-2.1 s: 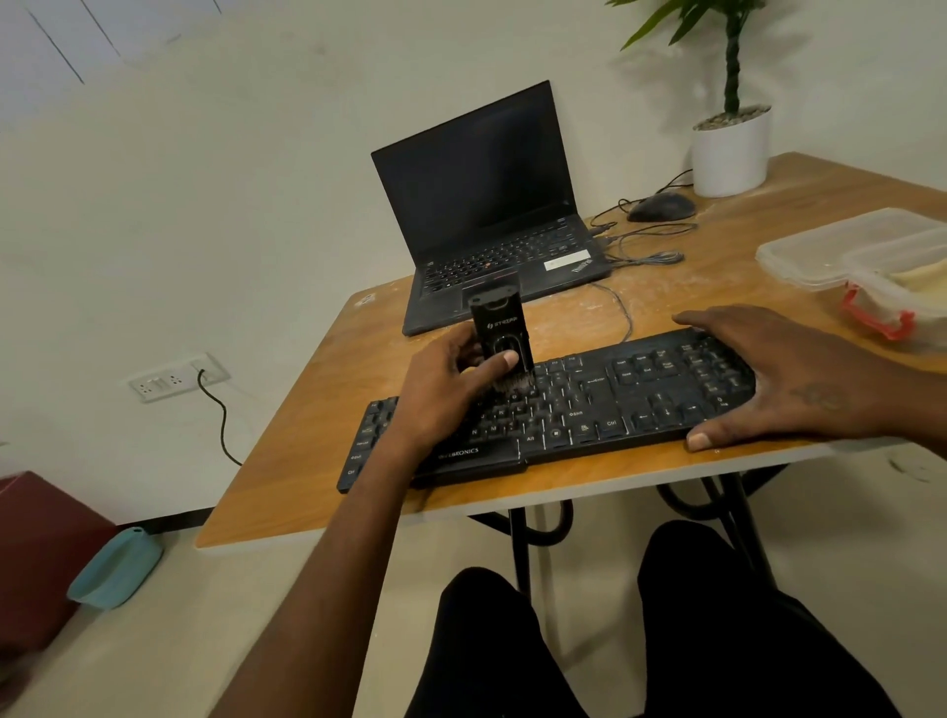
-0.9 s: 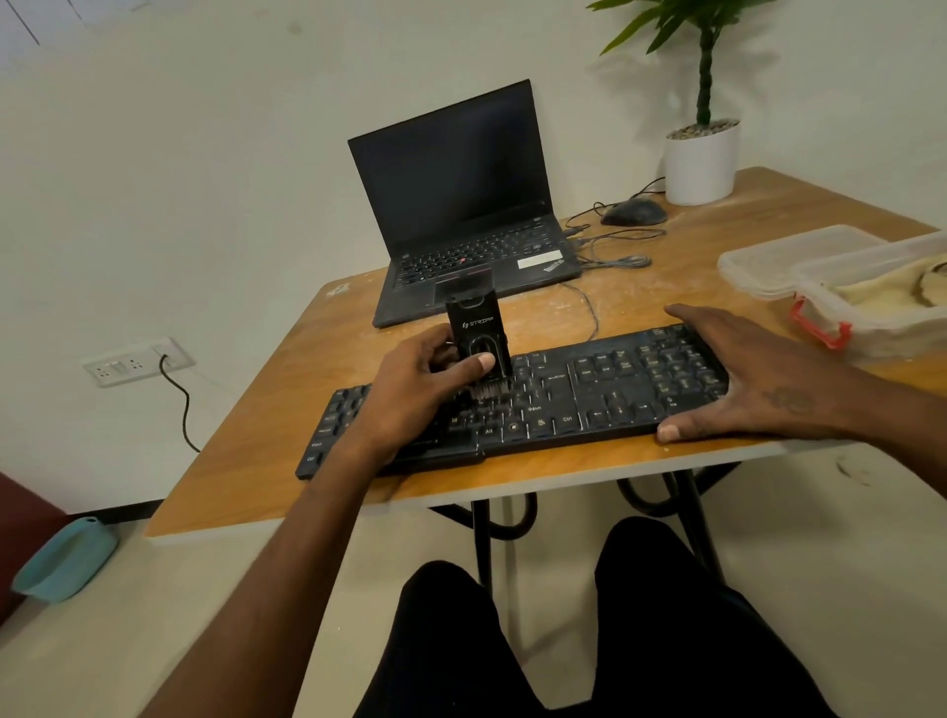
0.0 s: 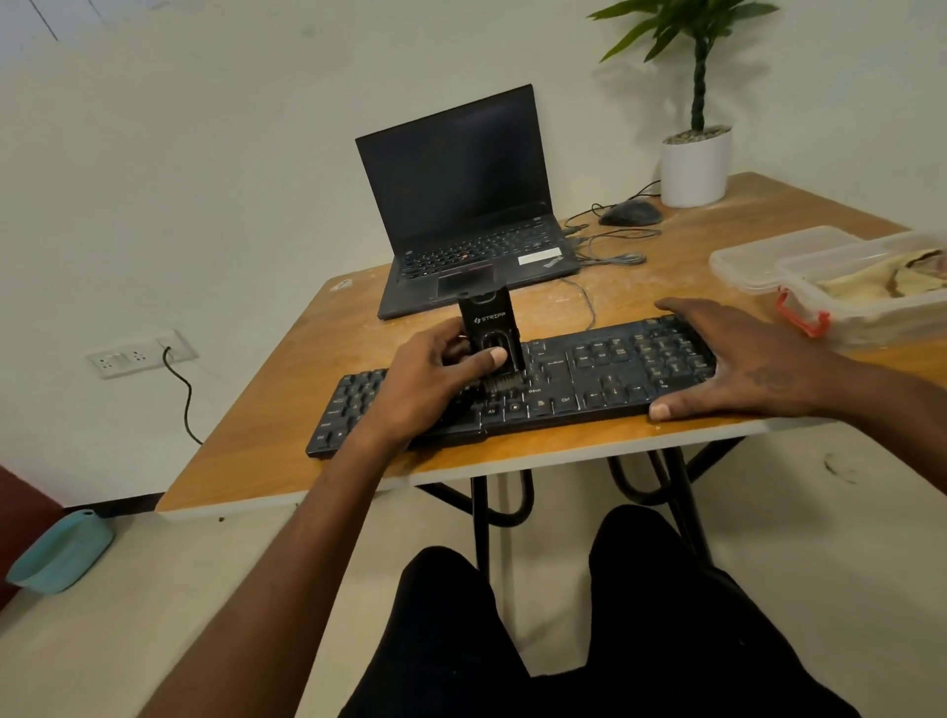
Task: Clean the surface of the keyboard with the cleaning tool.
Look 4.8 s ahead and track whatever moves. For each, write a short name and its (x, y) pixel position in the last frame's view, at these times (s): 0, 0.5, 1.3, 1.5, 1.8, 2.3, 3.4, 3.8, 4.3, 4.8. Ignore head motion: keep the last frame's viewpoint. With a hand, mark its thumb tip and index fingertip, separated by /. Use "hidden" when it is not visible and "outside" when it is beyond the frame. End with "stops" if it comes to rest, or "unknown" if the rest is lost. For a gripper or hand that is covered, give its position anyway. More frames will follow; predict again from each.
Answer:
black cleaning brush tool: (493, 335) (505, 306) (525, 306) (523, 293) (537, 333) (535, 296) (518, 284) (507, 277) (505, 282) (519, 291)
left hand: (498, 356)/(493, 326) (514, 322)/(502, 310) (531, 326)/(522, 302) (532, 305)/(523, 288) (537, 354)/(538, 328) (544, 308)/(530, 277) (524, 292)/(525, 262) (506, 287)/(511, 267) (503, 296)/(515, 278) (495, 306)/(470, 246)
right hand: (654, 412)/(654, 299) (654, 410)/(654, 301) (654, 402)/(656, 295) (654, 409)/(656, 297) (654, 407)/(654, 291) (651, 409)/(651, 295) (519, 286)/(517, 266) (509, 287)/(500, 281) (502, 288)/(503, 281) (514, 316)/(511, 279)

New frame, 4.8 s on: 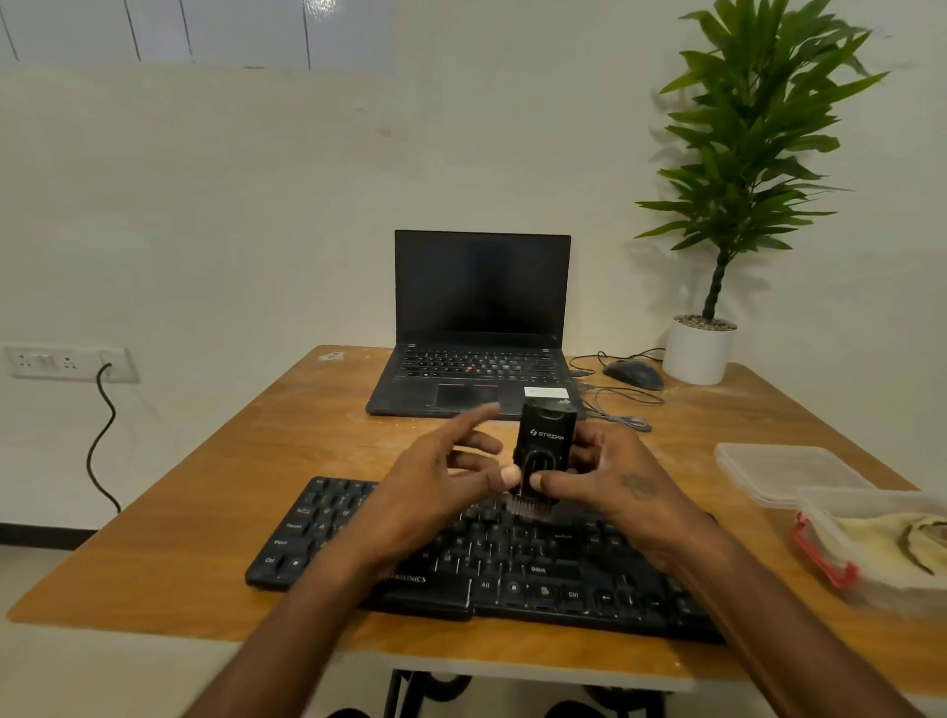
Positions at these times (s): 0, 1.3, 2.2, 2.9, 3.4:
black cleaning brush tool: (543, 453) (573, 523) (611, 490) (603, 486) (620, 517)
left hand: (521, 471)/(505, 394) (311, 624)/(348, 458) (305, 621)/(351, 463) stops
right hand: (534, 481)/(535, 436) (569, 568)/(561, 495) (604, 521)/(605, 457) (598, 517)/(597, 453) (615, 558)/(612, 483)

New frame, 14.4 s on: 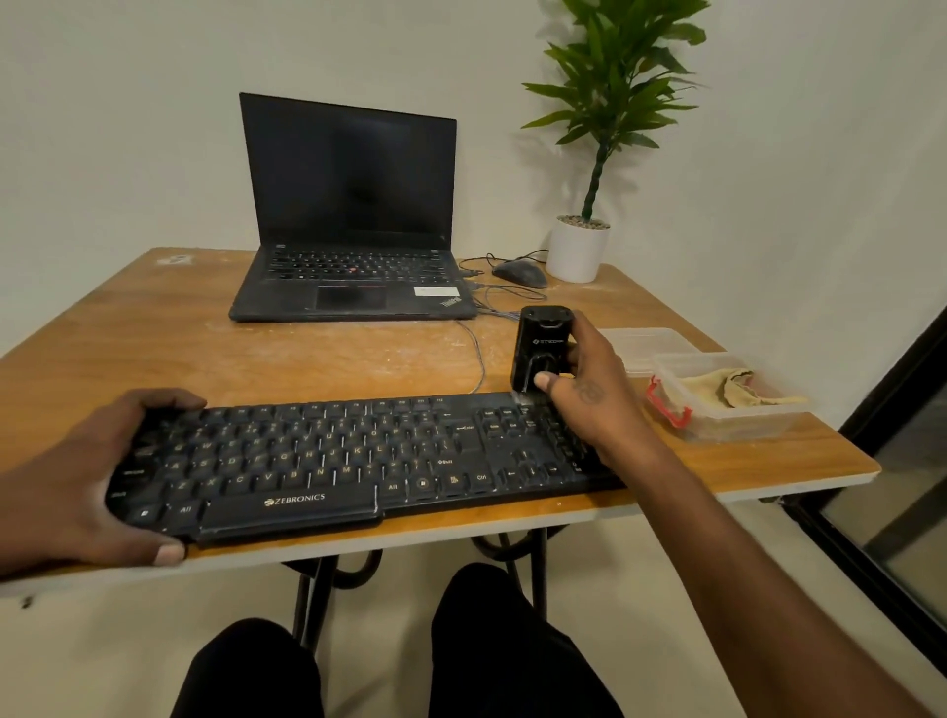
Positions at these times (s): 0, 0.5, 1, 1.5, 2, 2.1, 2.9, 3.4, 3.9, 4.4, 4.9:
black cleaning brush tool: (542, 351) (533, 382) (513, 415) (443, 360) (408, 367) (400, 355) (334, 361) (243, 370) (293, 356) (407, 298) (475, 268)
left hand: (163, 575)/(201, 424) (149, 577)/(194, 406) (162, 570)/(198, 403) (166, 570)/(193, 404) (170, 564)/(196, 404) (171, 565)/(197, 403) (171, 564)/(193, 407) (173, 560)/(189, 397) (178, 511)/(181, 356) (393, 361)/(353, 275) (436, 307)/(408, 236)
right hand: (539, 378)/(538, 321) (534, 412)/(528, 350) (508, 448)/(498, 380) (442, 388)/(431, 322) (408, 400)/(396, 336) (402, 385)/(393, 327) (336, 393)/(326, 339) (244, 404)/(232, 335) (273, 378)/(291, 331) (380, 302)/(411, 282) (460, 250)/(513, 234)

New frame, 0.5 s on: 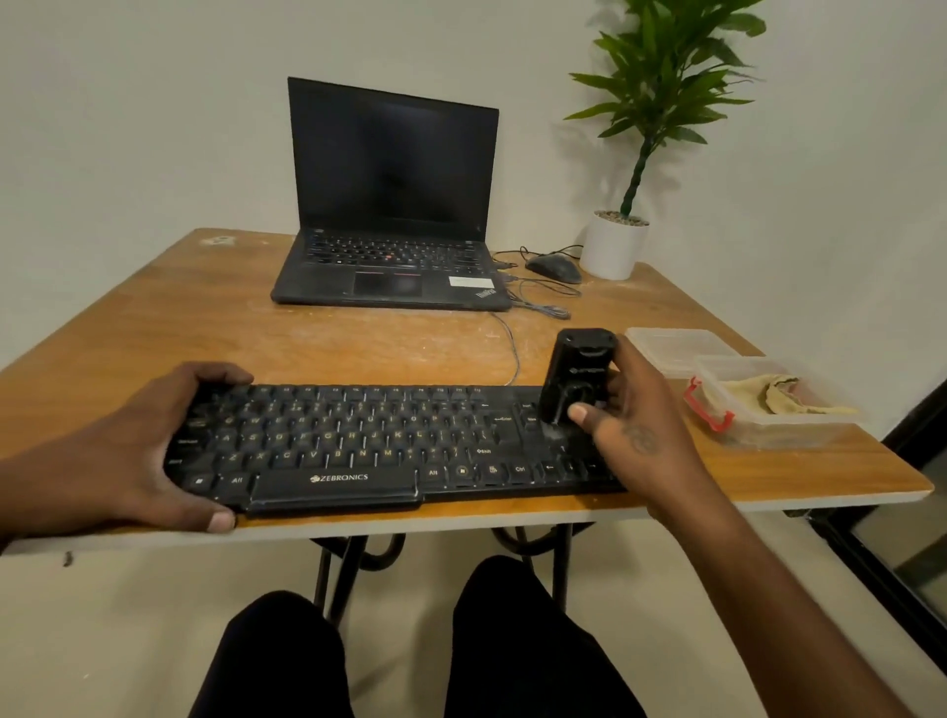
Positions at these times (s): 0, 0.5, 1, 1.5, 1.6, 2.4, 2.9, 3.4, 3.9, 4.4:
black cleaning brush tool: (577, 378) (558, 409) (488, 350) (454, 356) (445, 344) (381, 347) (296, 350) (344, 339) (464, 286) (535, 258)
left hand: (203, 543)/(245, 383) (216, 537)/(249, 380) (220, 537)/(246, 381) (224, 532)/(248, 381) (225, 533)/(249, 380) (225, 532)/(246, 384) (227, 528)/(242, 374) (235, 482)/(238, 334) (449, 348)/(413, 260) (496, 296)/(470, 224)
right hand: (576, 408)/(575, 345) (549, 442)/(547, 373) (484, 379)/(478, 313) (451, 389)/(443, 324) (444, 374)/(439, 315) (382, 378)/(375, 324) (295, 384)/(287, 316) (326, 360)/(344, 314) (438, 289)/(465, 271) (524, 240)/(572, 226)

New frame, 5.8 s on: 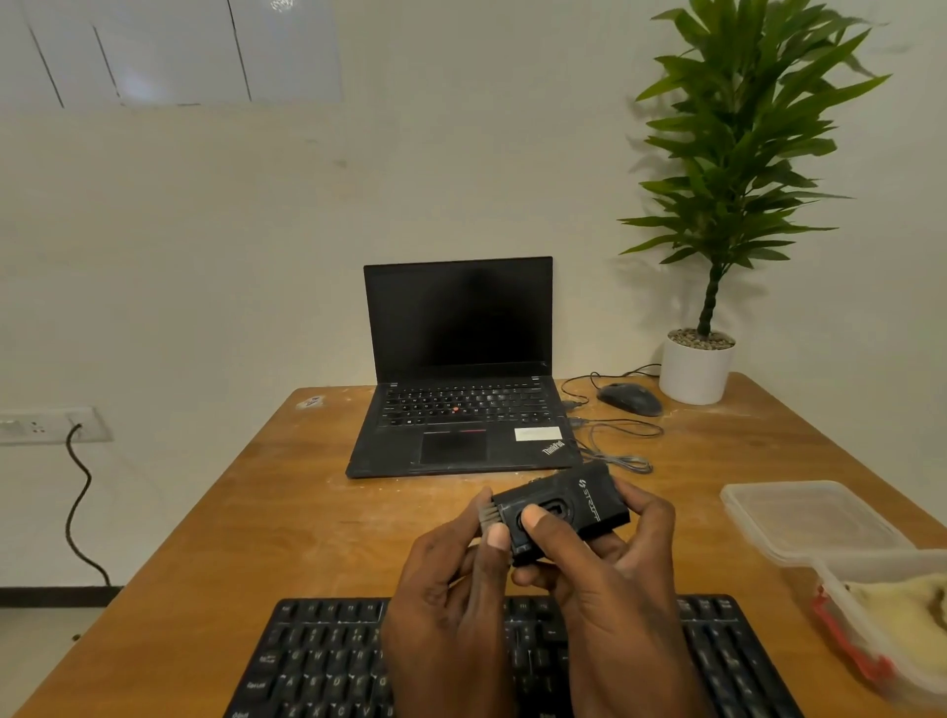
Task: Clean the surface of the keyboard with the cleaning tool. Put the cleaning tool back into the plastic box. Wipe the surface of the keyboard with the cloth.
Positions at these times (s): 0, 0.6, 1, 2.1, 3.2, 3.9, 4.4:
black cleaning brush tool: (558, 512) (622, 518) (831, 573) outside outside stops
pale yellow cloth: (910, 617) (910, 617) (910, 617) (910, 617) (903, 615) outside (662, 550)
left hand: (506, 542)/(496, 493) (602, 569)/(566, 495) (808, 654)/(739, 549) outside (859, 572)/(838, 541) outside (636, 507)/(642, 494)
right hand: (523, 517)/(600, 466) (603, 500)/(652, 490) (808, 554)/(861, 540) outside outside outside (817, 629)/(807, 578)

